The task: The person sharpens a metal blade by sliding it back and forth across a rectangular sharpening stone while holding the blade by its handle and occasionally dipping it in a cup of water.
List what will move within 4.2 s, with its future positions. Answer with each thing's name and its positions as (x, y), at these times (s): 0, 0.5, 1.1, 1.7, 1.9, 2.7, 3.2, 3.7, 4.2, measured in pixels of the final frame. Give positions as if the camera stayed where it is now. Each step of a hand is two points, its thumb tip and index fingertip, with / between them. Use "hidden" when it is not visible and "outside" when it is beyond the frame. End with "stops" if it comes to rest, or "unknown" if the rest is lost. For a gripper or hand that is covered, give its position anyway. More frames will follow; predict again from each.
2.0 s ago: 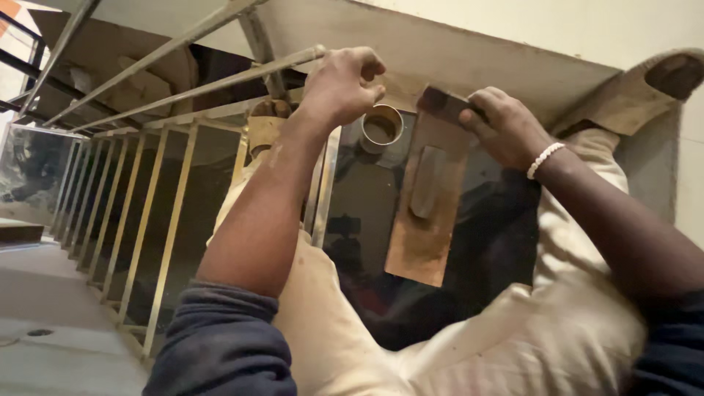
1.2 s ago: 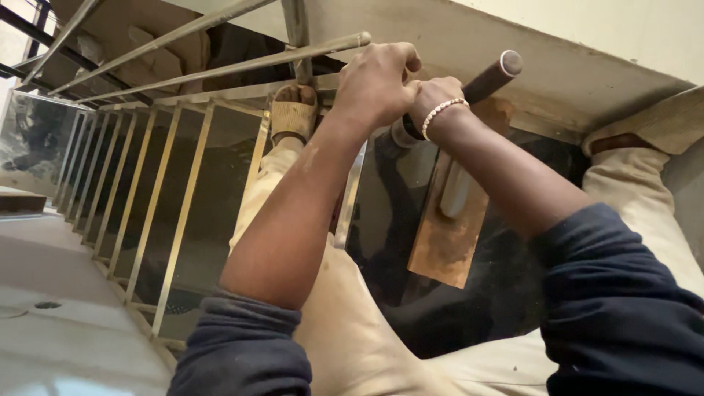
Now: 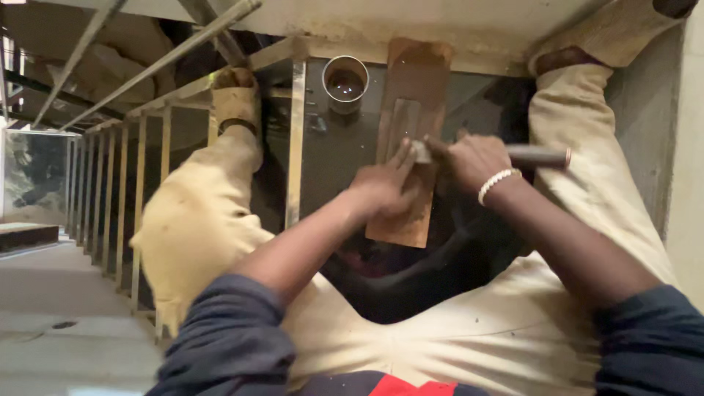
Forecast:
metal chisel with dark wooden handle: (486, 154) (492, 158) (489, 166) (488, 123) (487, 168) (485, 136) (492, 161) stops
left hand: (415, 195)/(411, 146) (413, 203)/(416, 146) (418, 212)/(417, 147) (431, 160)/(431, 95) (414, 214)/(410, 149) (418, 189)/(413, 119) (414, 212)/(413, 147) (418, 209)/(410, 141) (419, 215)/(422, 144)
right hand: (444, 170)/(424, 141) (453, 163)/(431, 138) (455, 171)/(440, 148) (454, 123)/(439, 98) (447, 174)/(433, 151) (445, 137)/(429, 115) (454, 168)/(432, 142) (448, 168)/(431, 141) (459, 154)/(433, 134)

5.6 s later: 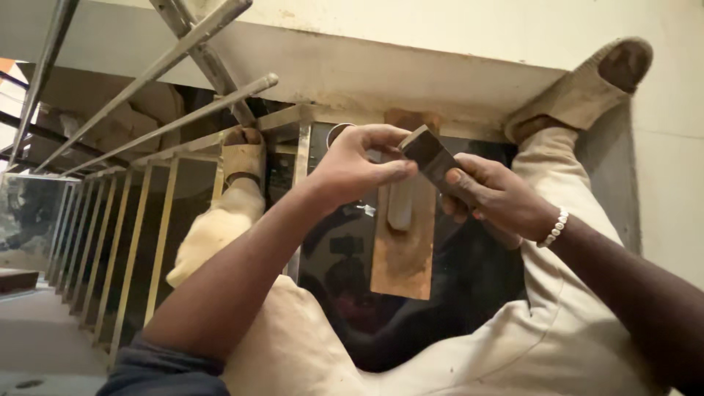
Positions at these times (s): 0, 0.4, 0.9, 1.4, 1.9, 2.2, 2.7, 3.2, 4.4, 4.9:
metal chisel with dark wooden handle: (455, 183) (438, 161) (426, 153) (440, 142) (426, 145) (423, 154) (421, 154) (427, 124) (490, 175) (472, 217)
left hand: (411, 166)/(418, 139) (395, 129)/(402, 105) (381, 100)/(383, 99) (372, 109)/(371, 100) (377, 118)/(377, 100) (378, 125)/(382, 102) (374, 126)/(371, 110) (349, 101)/(339, 74) (368, 152)/(368, 129) (410, 255)/(410, 206)
right hand: (449, 174)/(442, 187) (424, 150)/(419, 165) (410, 141)/(413, 155) (429, 127)/(422, 136) (415, 138)/(409, 141) (407, 146)/(416, 157) (408, 145)/(413, 156) (384, 129)/(380, 123) (436, 188)/(430, 177) (435, 221)/(420, 198)

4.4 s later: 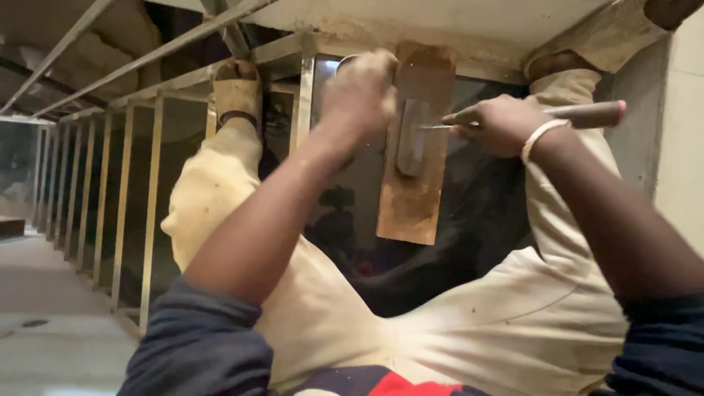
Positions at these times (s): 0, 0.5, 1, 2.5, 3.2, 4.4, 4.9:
metal chisel with dark wooden handle: (519, 119) (492, 166) (487, 152) (501, 126) (499, 162) (501, 179) (501, 175)
left hand: (390, 89)/(391, 63) (425, 206)/(426, 155) (430, 197)/(422, 144) (447, 163)/(435, 110) (449, 204)/(435, 139) (425, 224)/(425, 163) (429, 222)/(426, 160)
right hand: (459, 134)/(451, 122) (451, 171)/(437, 146) (444, 160)/(439, 139) (464, 127)/(448, 106) (466, 163)/(443, 140) (465, 176)/(452, 167) (461, 183)/(443, 175)

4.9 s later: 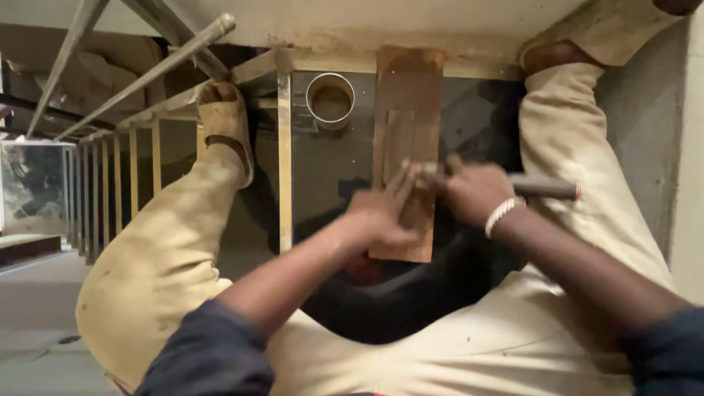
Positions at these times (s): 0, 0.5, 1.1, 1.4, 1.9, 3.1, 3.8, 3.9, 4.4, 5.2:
metal chisel with dark wooden handle: (489, 183) (491, 177) (488, 135) (489, 188) (489, 164) (483, 214) (421, 214) (421, 213) (439, 188) (397, 97)
left hand: (412, 240)/(406, 170) (415, 235)/(410, 161) (424, 185)/(417, 109) (412, 245)/(405, 172) (419, 228)/(410, 159) (398, 249)/(408, 195) (395, 177)/(401, 155) (398, 178)/(403, 152) (388, 126)/(391, 120) (320, 87)/(317, 38)
right hand: (445, 194)/(425, 185) (447, 192)/(427, 173) (436, 149)/(424, 132) (441, 192)/(417, 176) (440, 184)/(426, 168) (432, 216)/(422, 202) (421, 185)/(400, 201) (419, 185)/(399, 200) (432, 161)/(416, 178) (387, 70)/(377, 93)

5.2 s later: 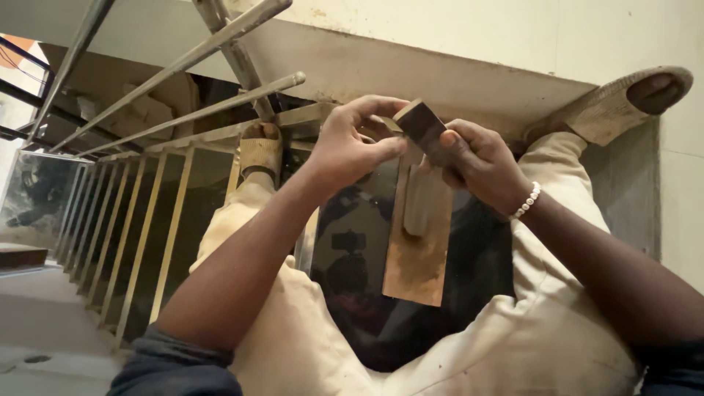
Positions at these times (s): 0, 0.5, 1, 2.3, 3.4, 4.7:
metal chisel with dark wooden handle: (448, 153) (450, 155) (445, 161) (449, 160) (449, 165) (406, 124)
left hand: (402, 137)/(405, 107) (400, 125)/(399, 99) (401, 137)/(408, 108) (408, 135)/(405, 110) (409, 125)/(407, 118) (360, 121)/(353, 115)
right hand: (446, 135)/(431, 148) (439, 134)/(431, 147) (439, 141)/(432, 154) (444, 139)/(432, 151) (440, 146)/(433, 158) (357, 132)/(366, 136)

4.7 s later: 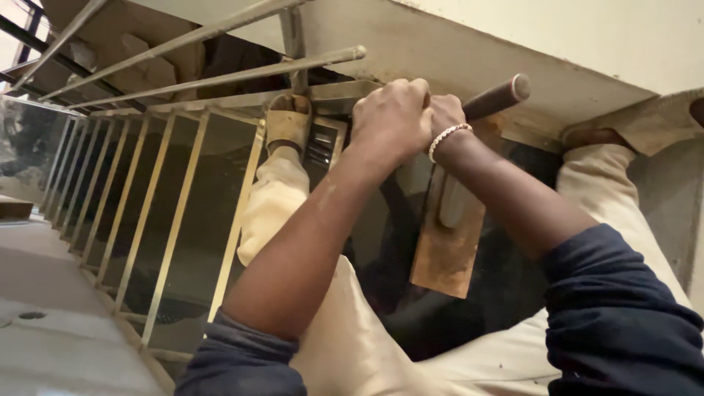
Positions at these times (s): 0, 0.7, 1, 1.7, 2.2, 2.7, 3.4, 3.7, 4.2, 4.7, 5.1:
metal chisel with dark wooden handle: (459, 114) (553, 157) (570, 202) (548, 186) (544, 181) (549, 185) (541, 225) (540, 229) (544, 245) (546, 234) (546, 241)
left hand: (428, 109)/(418, 101) (418, 114)/(415, 107) (449, 163)/(448, 151) (485, 213)/(473, 168) (487, 211)/(474, 159) (476, 226)/(480, 166) (479, 254)/(470, 201) (480, 258)/(471, 209) (474, 274)/(469, 215) (473, 266)/(470, 210) (471, 279)/(471, 216)
right hand: (404, 118)/(412, 123) (493, 152)/(500, 135) (505, 199)/(498, 189) (511, 204)/(496, 160) (512, 198)/(492, 159) (514, 197)/(496, 166) (505, 225)/(485, 201) (495, 233)/(492, 231) (502, 236)/(485, 219) (500, 230)/(487, 214) (501, 242)/(484, 219)

